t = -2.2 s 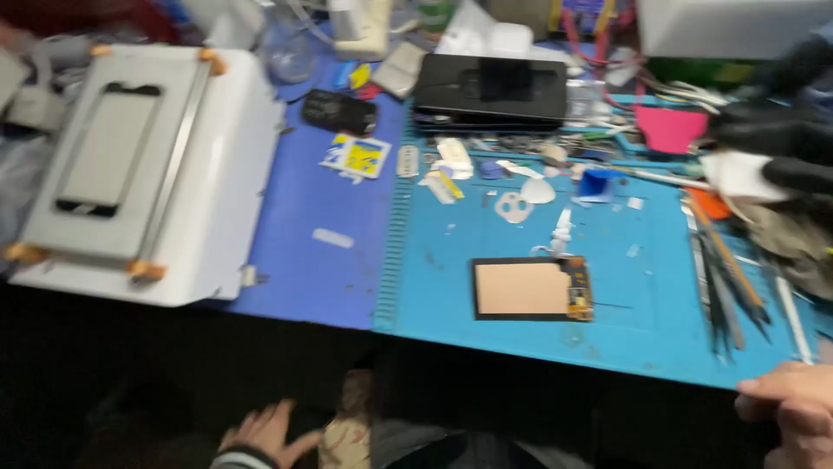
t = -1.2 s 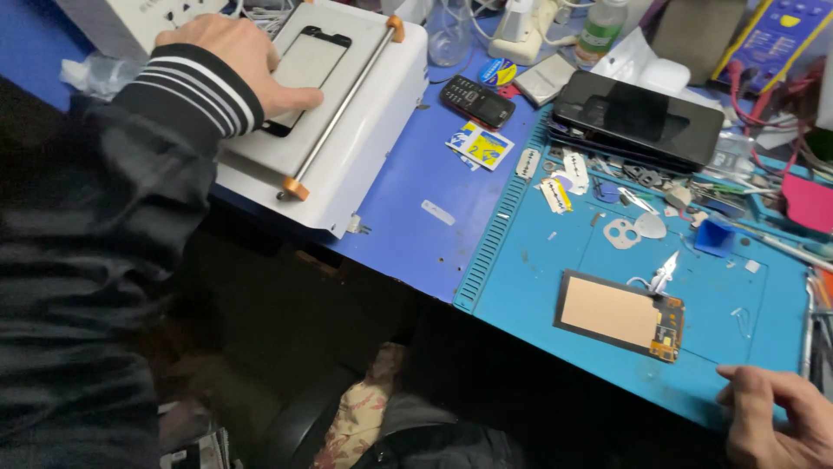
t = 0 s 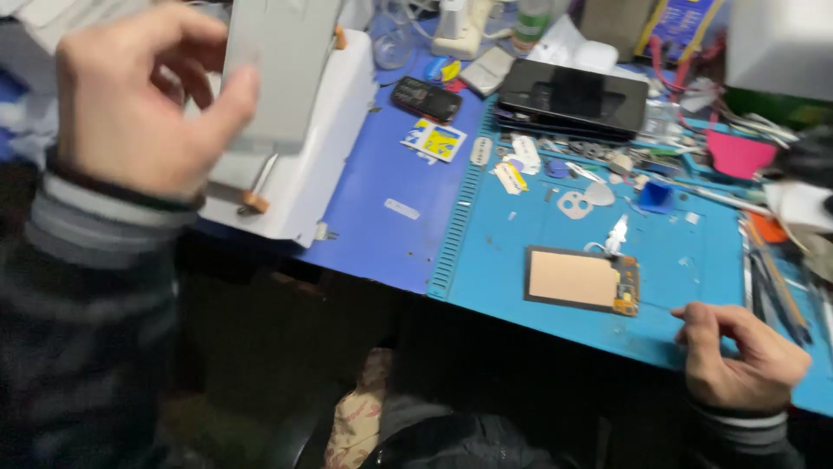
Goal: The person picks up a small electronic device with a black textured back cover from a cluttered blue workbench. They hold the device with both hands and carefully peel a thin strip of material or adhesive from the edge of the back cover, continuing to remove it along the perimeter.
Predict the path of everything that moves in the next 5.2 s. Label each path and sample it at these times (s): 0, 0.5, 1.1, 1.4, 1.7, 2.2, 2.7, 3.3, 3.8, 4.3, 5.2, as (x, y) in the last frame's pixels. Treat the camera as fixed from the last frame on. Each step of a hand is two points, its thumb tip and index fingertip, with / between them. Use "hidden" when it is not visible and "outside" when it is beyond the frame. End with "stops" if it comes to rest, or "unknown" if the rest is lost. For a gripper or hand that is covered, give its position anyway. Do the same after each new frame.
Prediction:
black-framed phone front glass: (279, 65) (822, 366) outside outside outside hidden hidden hidden hidden hidden hidden
phone display panel with black face and copper back: (582, 280) (582, 280) (582, 280) (582, 280) (582, 280) (582, 280) (582, 280) (582, 280) (639, 278) (645, 285) (685, 278)
left hand: (259, 72)/(239, 75) (771, 391)/(783, 363) outside (727, 453)/(744, 452) (705, 433)/(712, 422) (578, 384)/(608, 379) (570, 399)/(592, 394) (633, 327)/(626, 273) (634, 294)/(613, 235) (642, 303)/(619, 248) (665, 309)/(678, 320)
right hand: (703, 296)/(690, 311) outside/(779, 349) outside outside outside outside outside (601, 462)/(600, 444) (748, 400)/(726, 378) (739, 292)/(732, 289) (804, 318)/(759, 317)

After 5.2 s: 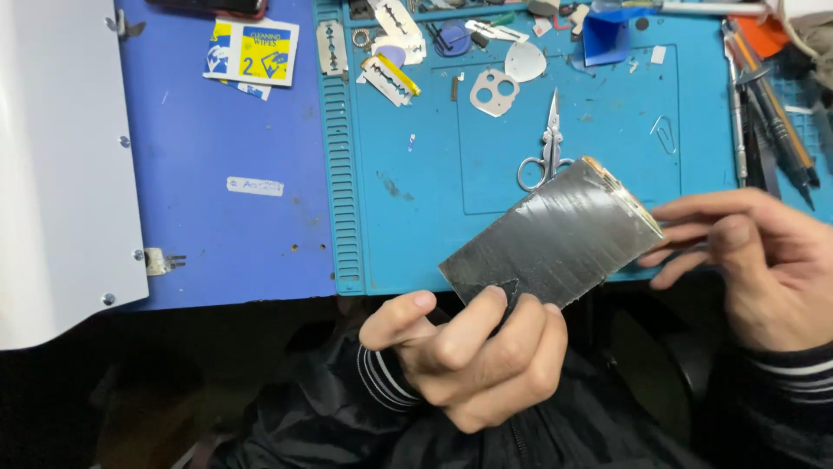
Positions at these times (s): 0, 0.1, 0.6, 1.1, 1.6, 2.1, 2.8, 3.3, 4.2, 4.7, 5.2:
phone display panel with black face and copper back: (552, 242) (545, 241) (560, 221) (642, 162) (502, 192) (171, 283) (151, 310) (261, 275) (534, 185) (522, 183) (521, 183)
small silver scissors: (551, 146) (551, 146) (551, 146) (551, 146) (551, 146) (504, 169) (380, 177) (321, 181) stops
left hand: (516, 335)/(546, 322) (517, 330)/(549, 321) (572, 361)/(570, 299) (539, 265)/(508, 179) (445, 183)/(442, 166) (155, 245)/(150, 222) (126, 279)/(130, 256) (207, 243)/(240, 209) (488, 229)/(491, 188) (487, 227)/(478, 188) (484, 228)/(469, 199)
right hand: (721, 215)/(668, 204) (680, 241)/(639, 220) (619, 226)/(632, 189) (693, 220)/(729, 150) (609, 277)/(608, 209) (494, 178)/(517, 121) (357, 179)/(293, 158) (436, 170)/(423, 145) (582, 160)/(592, 146) (568, 155)/(567, 129) (556, 173)/(563, 125)

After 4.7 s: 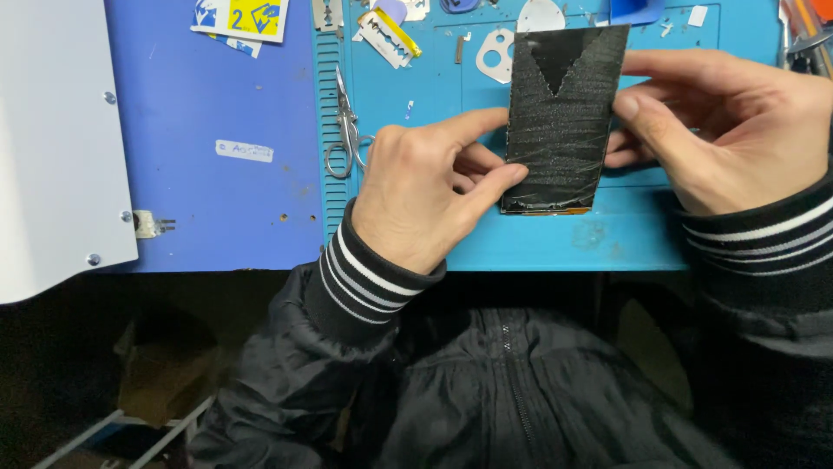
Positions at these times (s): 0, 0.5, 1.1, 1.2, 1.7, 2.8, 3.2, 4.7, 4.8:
left hand: (520, 169)/(513, 125) (516, 171)/(503, 135) (506, 189)/(510, 129) (505, 190)/(512, 123) (492, 192)/(501, 121) (571, 57)/(570, 53) stops
right hand: (616, 91)/(618, 61) (600, 113)/(614, 57) (600, 118)/(622, 60) (598, 119)/(625, 62) (617, 81)/(617, 37) (614, 40)/(617, 54) (629, 43)/(611, 43) (635, 36)/(610, 39) (655, 29)/(613, 34)

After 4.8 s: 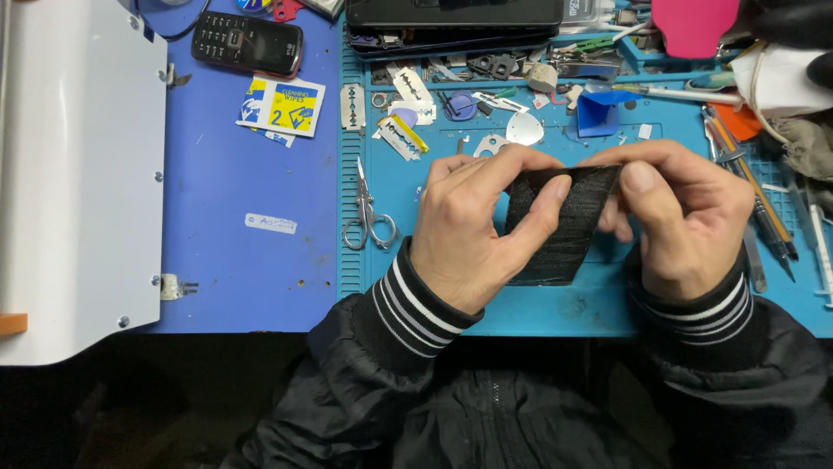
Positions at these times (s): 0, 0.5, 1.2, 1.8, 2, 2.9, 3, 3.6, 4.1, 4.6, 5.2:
right hand: (623, 163)/(591, 160) (623, 157)/(592, 163) (595, 159)/(591, 170) (600, 160)/(587, 168) (611, 163)/(583, 165) (603, 167)/(589, 167) (619, 166)/(594, 167) (622, 171)/(602, 165) (610, 170)/(603, 169) (613, 170)/(601, 167) (629, 168)/(598, 168)

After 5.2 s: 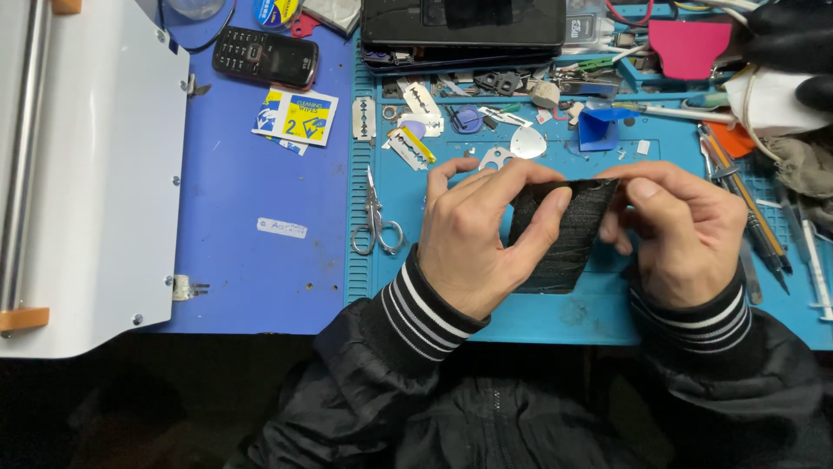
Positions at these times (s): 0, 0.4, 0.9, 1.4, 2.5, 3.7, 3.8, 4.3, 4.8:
right hand: (629, 178)/(600, 179) (610, 179)/(594, 177) (609, 172)/(588, 180) (613, 173)/(592, 179) (628, 174)/(605, 173) (618, 173)/(613, 177) (617, 176)/(615, 176) (632, 179)/(613, 173) (613, 182)/(611, 176)

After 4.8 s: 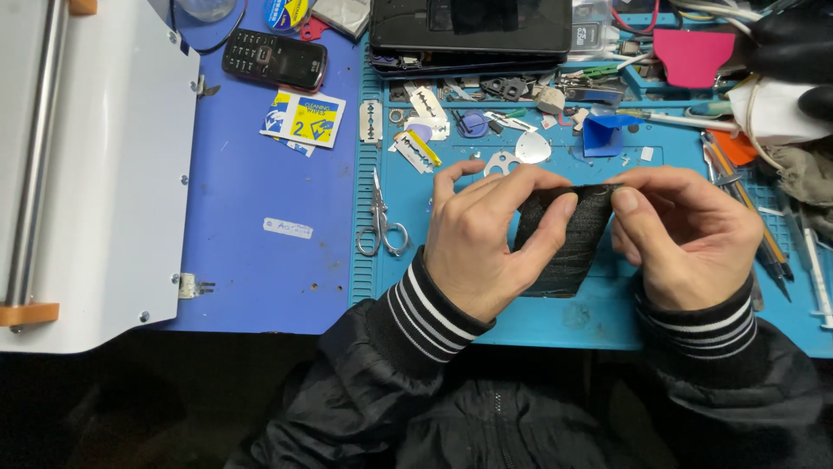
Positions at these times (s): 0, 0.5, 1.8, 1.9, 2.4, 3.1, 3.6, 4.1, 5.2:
right hand: (619, 188)/(617, 182) (625, 191)/(617, 184) (616, 189)/(614, 186) (622, 192)/(615, 183) (624, 192)/(611, 184) (621, 187)/(603, 186) (624, 202)/(600, 186) (620, 199)/(602, 184) (615, 199)/(616, 193)

